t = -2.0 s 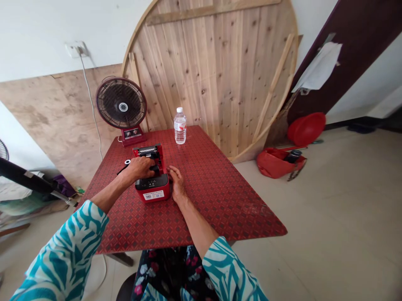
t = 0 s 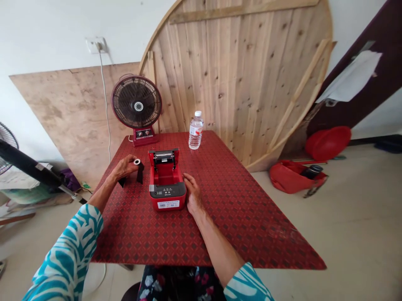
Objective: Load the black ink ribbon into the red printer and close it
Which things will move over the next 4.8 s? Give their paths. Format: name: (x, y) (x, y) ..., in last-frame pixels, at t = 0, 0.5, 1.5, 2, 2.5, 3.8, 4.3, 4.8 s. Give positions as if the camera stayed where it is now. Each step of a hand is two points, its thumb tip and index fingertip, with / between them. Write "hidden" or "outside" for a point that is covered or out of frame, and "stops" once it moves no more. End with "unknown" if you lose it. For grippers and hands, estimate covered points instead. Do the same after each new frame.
black ink ribbon roll: (139, 168) (161, 178) (171, 180) (172, 180) (171, 182) hidden hidden hidden
left hand: (139, 166)/(138, 163) (159, 177)/(161, 169) (169, 182)/(169, 180) (169, 179)/(169, 181) (172, 196)/(172, 196) (150, 175)/(148, 169) (154, 179)/(151, 170) (153, 188)/(153, 171)
right hand: (184, 179)/(183, 175) (183, 179)/(183, 174) (183, 178)/(182, 174) (183, 179)/(182, 174) (184, 179)/(182, 174) (179, 173)/(180, 167) (180, 175)/(180, 167) (184, 177)/(180, 173)

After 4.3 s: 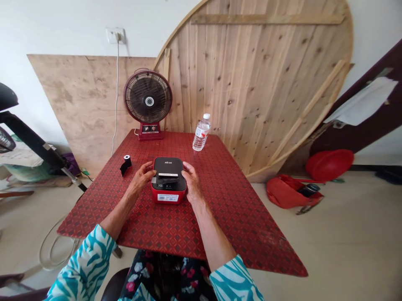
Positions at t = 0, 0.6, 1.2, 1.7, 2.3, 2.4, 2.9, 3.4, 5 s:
black ink ribbon roll: hidden hidden hidden hidden (168, 173) (168, 173) (167, 171) (163, 162) (144, 164)
left hand: (157, 170)/(155, 162) (155, 179)/(157, 164) (154, 178)/(156, 163) (154, 178)/(156, 163) (153, 177)/(156, 162) (155, 173)/(157, 161) (169, 173)/(172, 172) (162, 162)/(166, 151) (129, 159)/(128, 155)

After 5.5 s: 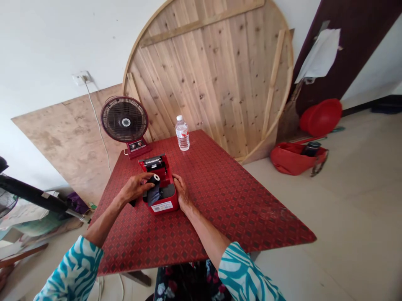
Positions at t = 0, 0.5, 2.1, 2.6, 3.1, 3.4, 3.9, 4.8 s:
left hand: (152, 184)/(155, 176) (160, 185)/(164, 186) (162, 200)/(166, 199) (160, 203)/(166, 201) (142, 182)/(141, 176) (147, 184)/(145, 176) (144, 185)/(146, 178) (147, 195)/(146, 178)
right hand: (175, 179)/(171, 174) (175, 178)/(170, 174) (175, 179)/(171, 175) (169, 159)/(165, 165) (170, 175)/(169, 170) (170, 176)/(169, 169) (176, 178)/(172, 174) (175, 179)/(172, 176)

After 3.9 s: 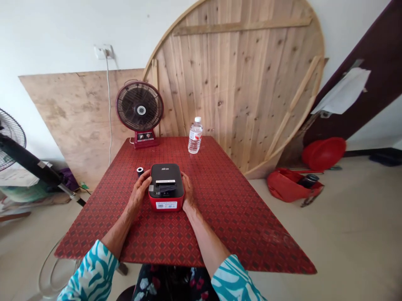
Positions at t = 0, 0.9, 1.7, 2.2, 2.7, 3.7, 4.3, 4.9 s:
black ink ribbon roll: hidden (166, 185) (164, 179) (162, 177) (165, 178) (130, 175) stops
black ink ribbon roll: (140, 172) (140, 172) (140, 172) (140, 172) (140, 172) (140, 172) (140, 172) (168, 176)
left hand: (151, 178)/(152, 170) (152, 188)/(153, 171) (165, 174)/(167, 172) (164, 177)/(169, 177) (166, 180)/(171, 178) (132, 172)/(132, 166) (137, 169)/(137, 165) (166, 179)/(170, 174)

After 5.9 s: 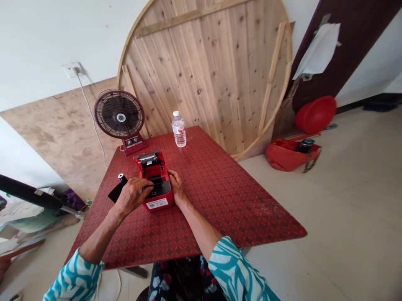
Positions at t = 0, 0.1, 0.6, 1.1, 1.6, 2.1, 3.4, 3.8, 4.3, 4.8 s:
black ink ribbon roll: (155, 181) (155, 182) (151, 182) hidden hidden hidden (154, 184) (155, 179) (124, 170) (136, 177)
left hand: (152, 187)/(155, 187) (153, 191)/(155, 190) (154, 202)/(156, 197) (153, 205)/(155, 197) (143, 181)/(141, 171) (140, 190)/(141, 175) (153, 178)/(158, 176) (157, 183)/(159, 180) (126, 169)/(127, 162) (137, 174)/(136, 170)
right hand: (170, 175)/(167, 171) (170, 175)/(167, 171) (169, 161)/(168, 158) (164, 169)/(164, 169) (165, 173)/(165, 165) (171, 175)/(168, 171) stops

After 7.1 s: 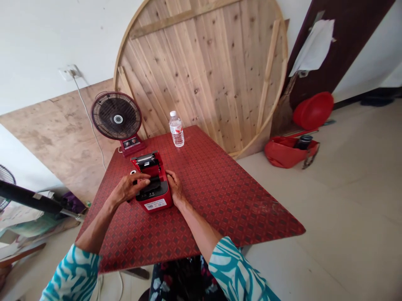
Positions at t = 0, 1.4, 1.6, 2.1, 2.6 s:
black ink ribbon roll: (153, 182) (130, 193) hidden hidden hidden
left hand: (149, 181)/(151, 178) (151, 202)/(156, 201) (151, 204)/(156, 201) (140, 181)/(139, 173) (139, 182)/(140, 174)

